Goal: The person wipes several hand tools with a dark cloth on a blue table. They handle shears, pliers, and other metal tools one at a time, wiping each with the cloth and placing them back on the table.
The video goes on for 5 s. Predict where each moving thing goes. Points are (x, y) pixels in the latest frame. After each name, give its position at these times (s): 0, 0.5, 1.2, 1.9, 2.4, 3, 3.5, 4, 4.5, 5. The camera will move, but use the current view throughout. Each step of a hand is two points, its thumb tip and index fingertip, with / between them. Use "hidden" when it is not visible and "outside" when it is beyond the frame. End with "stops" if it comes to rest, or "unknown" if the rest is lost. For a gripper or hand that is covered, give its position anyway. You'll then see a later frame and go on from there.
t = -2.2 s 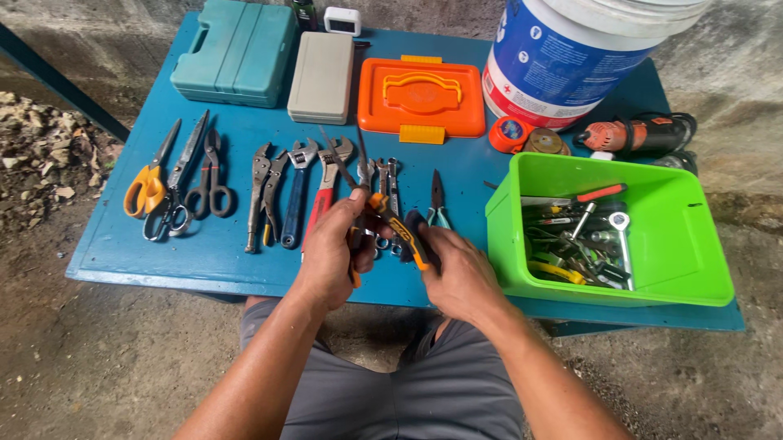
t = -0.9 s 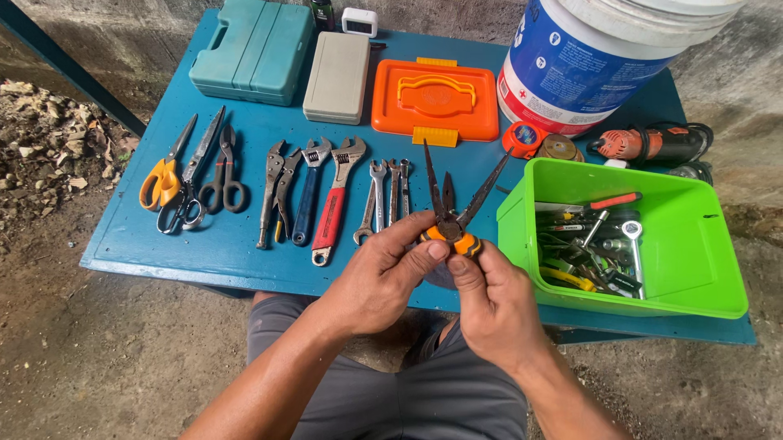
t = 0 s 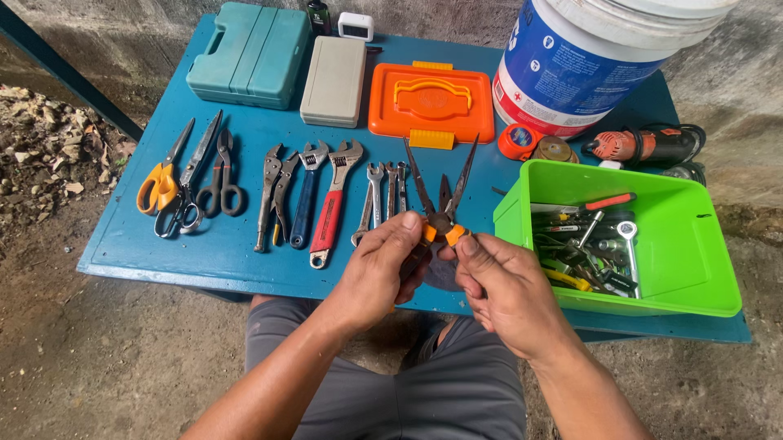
orange and black long-nose pliers: (442, 226) (446, 212) (451, 209) (456, 202) (456, 207) (432, 205) (435, 204) (450, 202) (444, 202) (442, 205)
left hand: (414, 215)/(435, 242) (413, 199)/(443, 218) (422, 202)/(450, 212) (442, 215)/(471, 200) (456, 233)/(458, 205) (427, 221)/(437, 187) (416, 219)/(440, 210) (434, 222)/(447, 205) (424, 216)/(439, 205) (420, 220)/(437, 206)
right hand: (468, 237)/(445, 259) (505, 201)/(459, 240) (489, 228)/(471, 246) (472, 231)/(457, 253) (481, 232)/(463, 250) (461, 242)/(475, 203) (477, 228)/(478, 207) (467, 246)/(469, 219) (464, 253)/(467, 224) (476, 248)/(477, 224)

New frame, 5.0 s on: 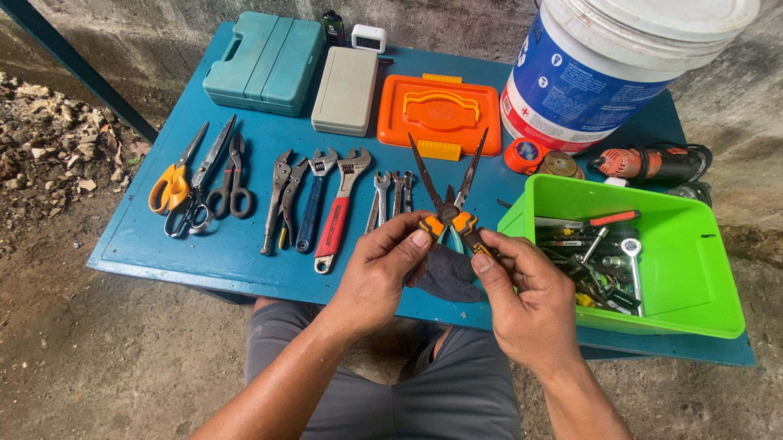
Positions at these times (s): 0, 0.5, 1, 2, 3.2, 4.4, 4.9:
orange and black long-nose pliers: (448, 219) (457, 225) (464, 227) (464, 221) (464, 220) (372, 215) (412, 210)
dark cloth: (447, 274) (447, 274) (447, 274) (447, 274) (447, 274) (436, 244) (482, 247)
left hand: (426, 233)/(442, 220) (436, 243)/(445, 227) (443, 247)/(454, 223) (447, 243)/(456, 222) (437, 222)/(464, 226) (381, 218)/(385, 214) (418, 211)/(425, 212)
right hand: (479, 262)/(481, 239) (483, 265)/(485, 243) (479, 269)/(483, 243) (493, 269)/(495, 247) (490, 262)/(486, 241) (445, 234)/(448, 237) (524, 208)/(465, 199)

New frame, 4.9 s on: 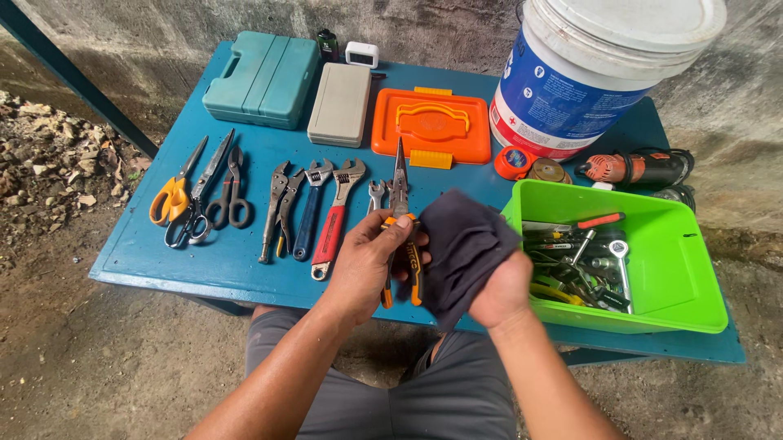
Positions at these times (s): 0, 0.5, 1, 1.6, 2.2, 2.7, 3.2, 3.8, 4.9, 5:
orange and black long-nose pliers: (400, 219) (406, 222) (394, 217) (443, 214) (441, 215) (442, 214) (437, 208) (445, 212) (408, 229) (408, 225)
dark cloth: (465, 251) (446, 266) (490, 251) (456, 279) (461, 280) (453, 286) (471, 285) (464, 289) (489, 250) (463, 254)
left hand: (406, 219)/(413, 220) (436, 232)/(420, 215) (392, 212)/(402, 217) (445, 210)/(458, 216) (436, 207)/(450, 208) (439, 207)/(449, 209) (432, 199)/(444, 202) (437, 205)/(454, 206) (393, 208)/(422, 208) (397, 209)/(427, 211)
right hand: (506, 213)/(451, 206) (458, 243)/(432, 232) (543, 217)/(499, 203) (464, 234)/(438, 234) (477, 244)/(450, 237) (473, 244)/(446, 235) (505, 252)/(465, 233) (481, 246)/(453, 239) (527, 244)/(499, 240) (480, 254)/(461, 252)

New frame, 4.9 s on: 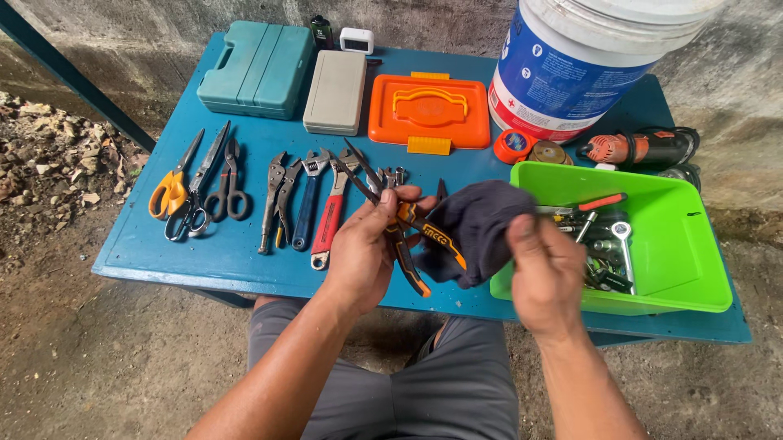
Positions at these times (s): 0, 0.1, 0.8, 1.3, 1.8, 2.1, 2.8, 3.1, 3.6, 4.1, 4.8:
orange and black long-nose pliers: (399, 213) (399, 209) (401, 211) (422, 202) (410, 200) (374, 167) (421, 199) (438, 212) (437, 197) (426, 177) (438, 177)
dark cloth: (477, 230) (452, 235) (423, 266) (440, 271) (428, 277) (434, 309) (433, 291) (450, 276) (454, 260) (469, 195) (449, 249)
left hand: (383, 192)/(413, 192) (386, 192)/(417, 194) (399, 196)/(430, 194) (411, 207)/(427, 197) (396, 200)/(412, 189) (356, 167)/(386, 169) (409, 197)/(426, 191) (430, 215)/(443, 209) (428, 196)/(442, 193) (420, 171)/(435, 174) (426, 173)/(443, 175)
right hand: (517, 223)/(490, 220) (471, 235)/(453, 234) (424, 245)/(422, 233) (464, 240)/(445, 222) (452, 244)/(430, 232) (462, 271)/(443, 258) (449, 244)/(427, 223) (463, 231)/(445, 238) (465, 214)/(456, 216) (441, 203)/(450, 177) (474, 190)/(450, 193)

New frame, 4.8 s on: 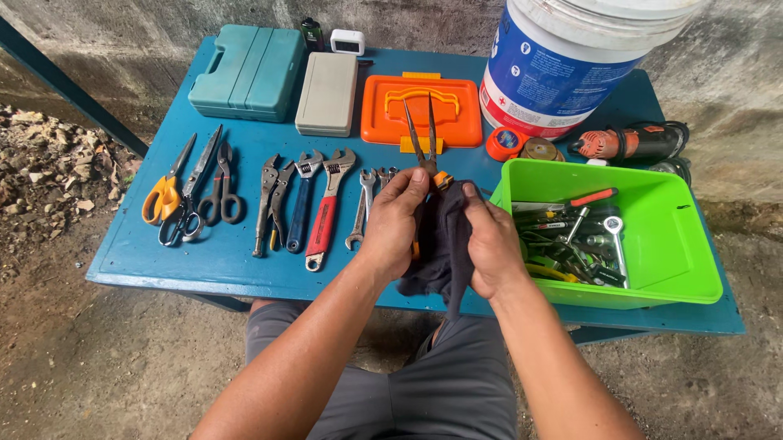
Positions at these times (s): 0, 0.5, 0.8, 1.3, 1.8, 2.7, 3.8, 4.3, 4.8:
orange and black long-nose pliers: (431, 176) (364, 162) (418, 202) (458, 195) (468, 195) stops
dark cloth: (444, 248) (488, 241) (529, 208) (527, 198) (524, 195) (530, 198) (638, 178) (745, 179) (658, 187)
yellow-handled cutting pliers: (547, 273) hidden hidden hidden hidden hidden hidden (596, 167) (480, 159)
left hand: (420, 172)/(437, 174) (361, 156)/(374, 160) (416, 210)/(414, 196) (456, 205)/(448, 198) (471, 213)/(457, 201) (463, 217)/(459, 205) (537, 267)/(533, 265) (558, 162)/(540, 178) (428, 190)/(433, 221)
right hand: (469, 189)/(445, 192) (516, 191)/(497, 195) (570, 166)/(552, 181) (560, 174)/(548, 176) (554, 176)/(544, 177) (573, 169)/(551, 175) (709, 164)/(682, 139) outside (757, 184)/(707, 154)

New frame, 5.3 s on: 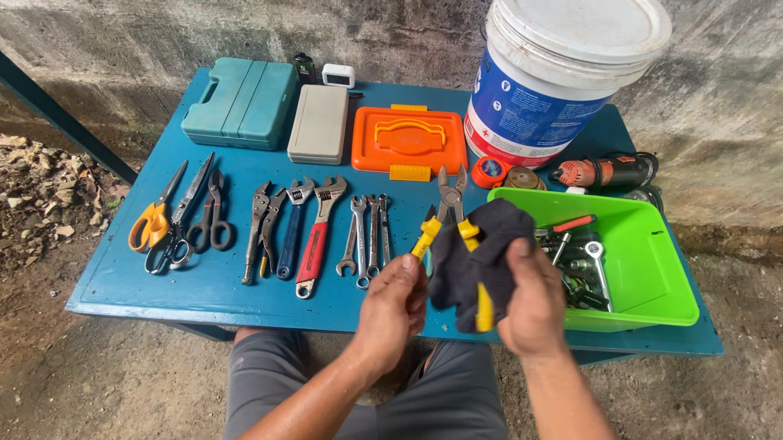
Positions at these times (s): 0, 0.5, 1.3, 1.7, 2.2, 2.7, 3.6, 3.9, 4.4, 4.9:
dark cloth: (477, 259) (460, 266) (486, 267) (459, 269) (455, 284) (450, 287) (450, 271) (428, 295) (424, 296) (426, 308)
yellow-handled cutting pliers: (449, 230) (429, 249) (442, 266) (436, 240) (435, 237) (434, 244) (402, 249) (403, 244) (392, 235) (396, 234)
left hand: (411, 258)/(419, 285) (424, 264)/(434, 282) (455, 288)/(442, 295) (424, 245)/(439, 267) (429, 249)/(432, 262) (430, 259)/(432, 262) (407, 245)/(423, 253) (407, 238)/(425, 247) (395, 225)/(413, 239) (400, 225)/(418, 237)
right hand: (520, 242)/(491, 230) (469, 262)/(454, 246) (513, 252)/(485, 235) (459, 266)/(446, 252) (463, 251)/(441, 257) (459, 253)/(436, 255) (455, 272)/(441, 270) (427, 267)/(415, 261) (412, 294)/(412, 264) (428, 271)/(408, 263)

